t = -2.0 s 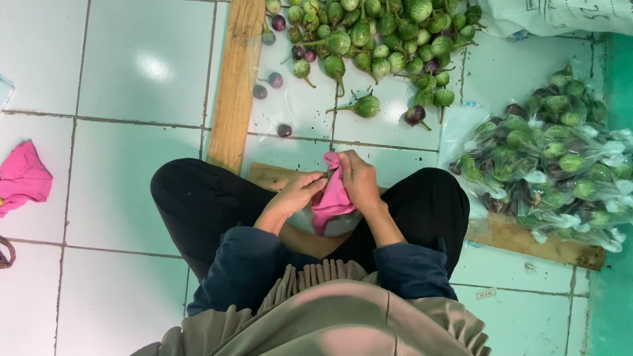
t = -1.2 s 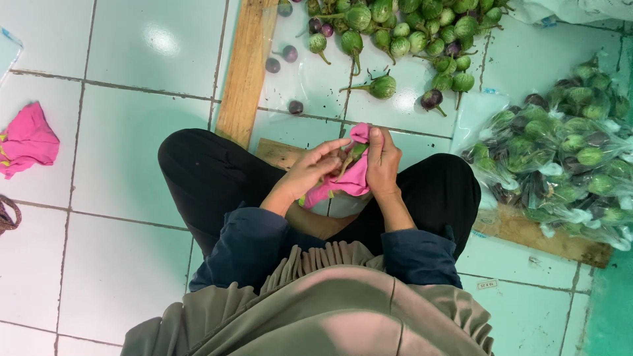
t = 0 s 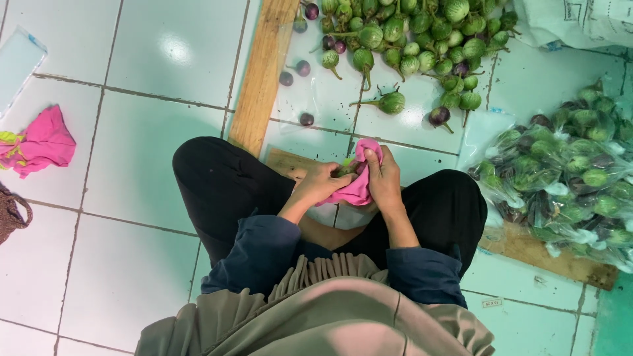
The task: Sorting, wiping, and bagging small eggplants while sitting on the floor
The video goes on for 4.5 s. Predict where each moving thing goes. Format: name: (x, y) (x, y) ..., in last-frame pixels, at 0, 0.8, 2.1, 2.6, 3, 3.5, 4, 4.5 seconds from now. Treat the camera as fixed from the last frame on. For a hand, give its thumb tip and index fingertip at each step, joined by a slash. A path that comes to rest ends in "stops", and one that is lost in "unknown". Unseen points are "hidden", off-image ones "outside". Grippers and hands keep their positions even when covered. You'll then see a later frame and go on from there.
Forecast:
pink wiping cloth: (359, 179) (394, 161) stops
clear plastic bag: (304, 79) (304, 79) (291, 93) (314, 132) (329, 145) (342, 147) (336, 147) (320, 141)
green eggplant with long stem: (348, 170) (347, 162) (362, 156) (355, 169) (360, 171) (383, 165) (349, 151) (312, 136)
small dark purple eggplant: (307, 120) (307, 120) (306, 125) (310, 122) (308, 131) (314, 132) (320, 133) hidden
left hand: (354, 179)/(346, 177) (356, 174)/(343, 166) (274, 38)/(271, 24) (315, 148)/(312, 147) (349, 173)/(339, 167) (335, 148)/(335, 141) (350, 153)/(351, 151) (308, 121)/(312, 117)
right hand: (368, 147)/(367, 154) (351, 147)/(347, 149) (362, 145)/(354, 149) (358, 146)/(347, 161) (351, 155)/(348, 164) (410, 149)/(392, 154) (366, 152)/(359, 145) (374, 150)/(370, 139)

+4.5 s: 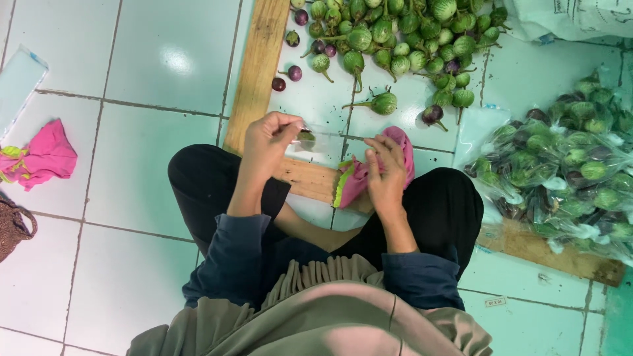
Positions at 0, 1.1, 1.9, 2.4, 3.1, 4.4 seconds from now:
pink wiping cloth: (366, 170) (369, 163) (366, 166) (398, 139) (385, 157) (395, 158)
clear plastic bag: (316, 144) (304, 167) stops
small purple eggplant: (330, 50) (329, 51) (331, 58) (378, 155) (373, 165) (373, 189)
left hand: (301, 125)/(305, 121) (325, 51)/(320, 59) (335, 62)/(321, 59) (371, 155)/(374, 155) (372, 165)/(369, 157) (381, 195)/(379, 179)
right hand: (369, 152)/(366, 140) (375, 155)/(378, 159) (388, 150)/(395, 150) (424, 146)/(422, 145) (395, 149)/(396, 143) (417, 145)/(417, 147)

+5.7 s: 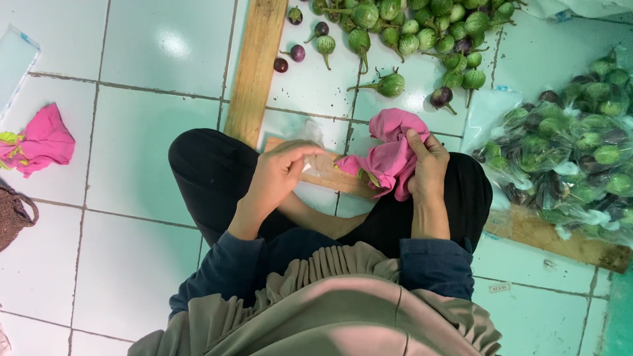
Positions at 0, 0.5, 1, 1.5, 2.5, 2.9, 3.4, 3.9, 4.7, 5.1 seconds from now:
pink wiping cloth: (390, 154) (387, 149) (373, 150) (378, 150) (396, 161) (396, 166) (395, 162) (384, 178) (366, 170) (366, 170)
small dark purple-green eggplant: (321, 29) (321, 29) (322, 28) (331, 26) (405, 138) (404, 139) (400, 131) (388, 148) (320, 193) (339, 179)
left hand: (300, 155)/(322, 153) (299, 61)/(310, 55) (318, 36)/(317, 22) (325, 33)/(323, 19) (407, 152)/(408, 149) (409, 150)/(405, 140) (404, 138)/(397, 124) (388, 157)/(381, 149) (332, 202)/(322, 167) (313, 189)/(307, 153)
right hand: (410, 131)/(412, 131) (401, 123)/(403, 124) (384, 130)/(385, 133) (396, 130)/(394, 132) (418, 136)/(421, 121) (423, 138)/(420, 131) (404, 146)/(411, 120) (404, 133)/(401, 135) (334, 200)/(339, 178) (350, 184)/(355, 173)

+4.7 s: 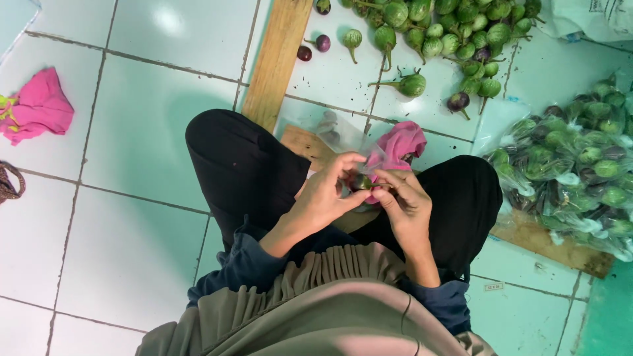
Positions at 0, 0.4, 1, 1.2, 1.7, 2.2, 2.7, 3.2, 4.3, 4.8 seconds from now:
clear plastic bag: (342, 150) (352, 144) (338, 110) (339, 101) (354, 92) (379, 121) (386, 107) (396, 156) (387, 181) (398, 115)
small dark purple-green eggplant: (361, 182) (381, 170) hidden hidden hidden hidden hidden hidden hidden hidden
left hand: (369, 193)/(364, 157) (345, 179)/(345, 143) (326, 136)/(319, 99) (335, 138)/(326, 93) (339, 130)/(351, 110) (367, 176)/(370, 175) (385, 186)/(377, 142) (360, 198)/(367, 184) (350, 247)/(351, 224) (376, 255)/(427, 198)
right hand: (374, 191)/(379, 169) (391, 176)/(396, 166) (343, 94)/(343, 94) (354, 68)/(349, 68) (364, 35)/(359, 26) (440, 38)/(451, 10) (384, 166)/(395, 134) (381, 183)/(413, 149) (420, 229)/(435, 219) (361, 71)/(430, 83)

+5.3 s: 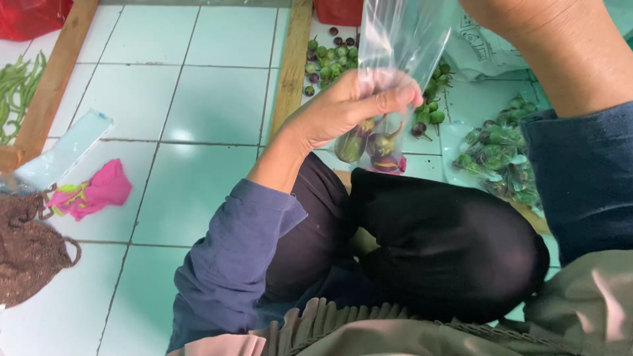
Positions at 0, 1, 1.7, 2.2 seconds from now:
clear plastic bag: (386, 79) (416, 45) (377, 122) (376, 113)
green eggplant with long stem: (349, 146) (379, 108) (357, 143) (358, 136)
left hand: (409, 95)/(416, 107) (414, 53)/(409, 78) (380, 126)/(381, 136) (375, 109)/(380, 119)
right hand: (396, 16)/outside (436, 30)/(424, 24) (377, 120)/(376, 116) (396, 92)/(397, 99)

